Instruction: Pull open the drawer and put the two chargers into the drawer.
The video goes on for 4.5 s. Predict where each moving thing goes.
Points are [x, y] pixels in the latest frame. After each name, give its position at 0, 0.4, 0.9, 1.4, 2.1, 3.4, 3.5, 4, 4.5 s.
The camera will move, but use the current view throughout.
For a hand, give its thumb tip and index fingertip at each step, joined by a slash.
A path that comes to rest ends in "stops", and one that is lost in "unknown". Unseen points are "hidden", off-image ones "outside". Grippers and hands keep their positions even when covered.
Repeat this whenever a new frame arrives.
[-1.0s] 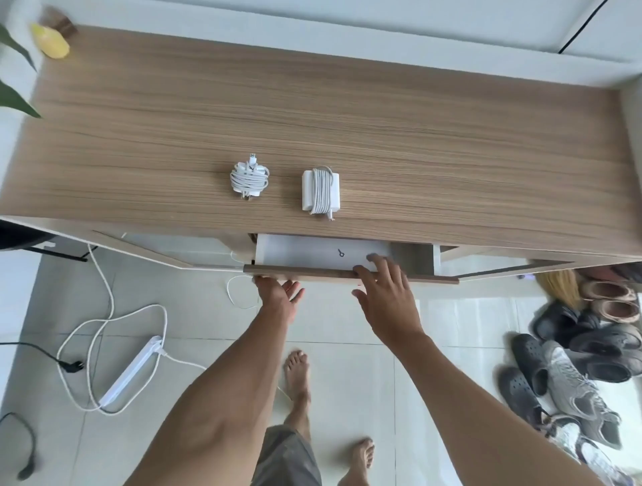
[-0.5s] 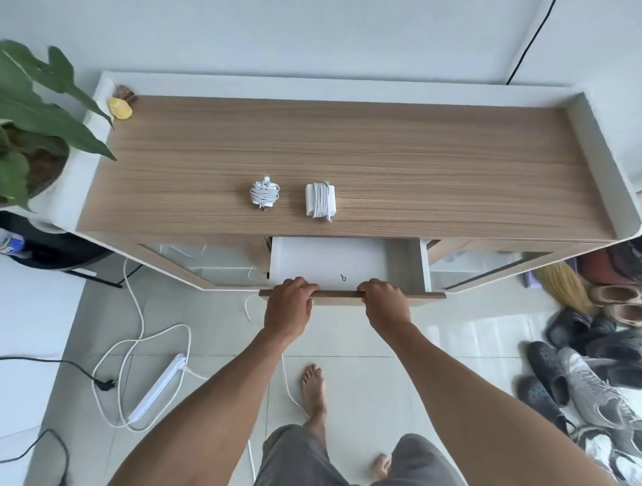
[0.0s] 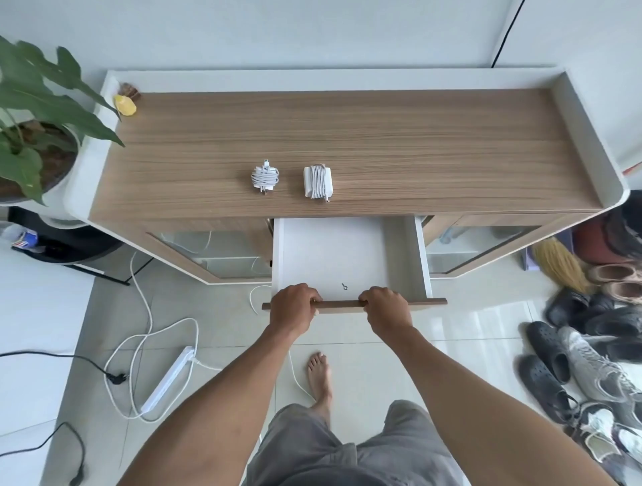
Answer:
small white charger with wrapped cable: [265, 177] [265, 177] [265, 177] [265, 177] [269, 173] [329, 259] stops
large white charger with wrapped cable: [318, 182] [318, 182] [318, 182] [318, 182] [314, 168] [365, 242] [364, 238] [362, 225] [365, 226]
left hand: [315, 305]/[320, 297] [316, 318]/[319, 309] [320, 248]/[314, 255] [270, 183]/[251, 169] [280, 181]/[259, 177] [337, 270]/[324, 258] [339, 268]/[325, 257] [337, 266]/[320, 255] [331, 269]/[316, 259]
right hand: [378, 307]/[365, 305] [378, 317]/[362, 311] [346, 255]/[346, 263] [319, 180]/[342, 170] [302, 180]/[330, 168] [356, 270]/[373, 251] [354, 268]/[371, 250] [355, 266]/[370, 248] [363, 266]/[376, 254]

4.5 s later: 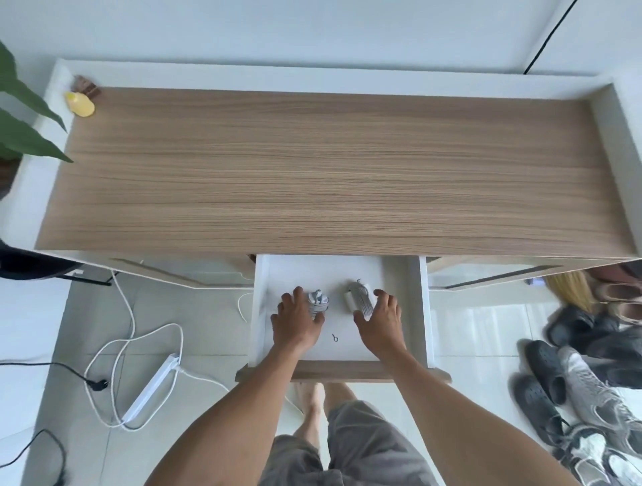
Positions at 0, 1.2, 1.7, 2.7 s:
white drawer with wooden front: [339, 319] [341, 316] [341, 280] [336, 257]
left hand: [320, 312]/[304, 298] [269, 360]/[256, 360] [278, 303]/[273, 306] [274, 242]/[276, 252]
right hand: [357, 312]/[373, 296] [397, 365]/[388, 362] [391, 314]/[391, 313] [391, 249]/[384, 255]

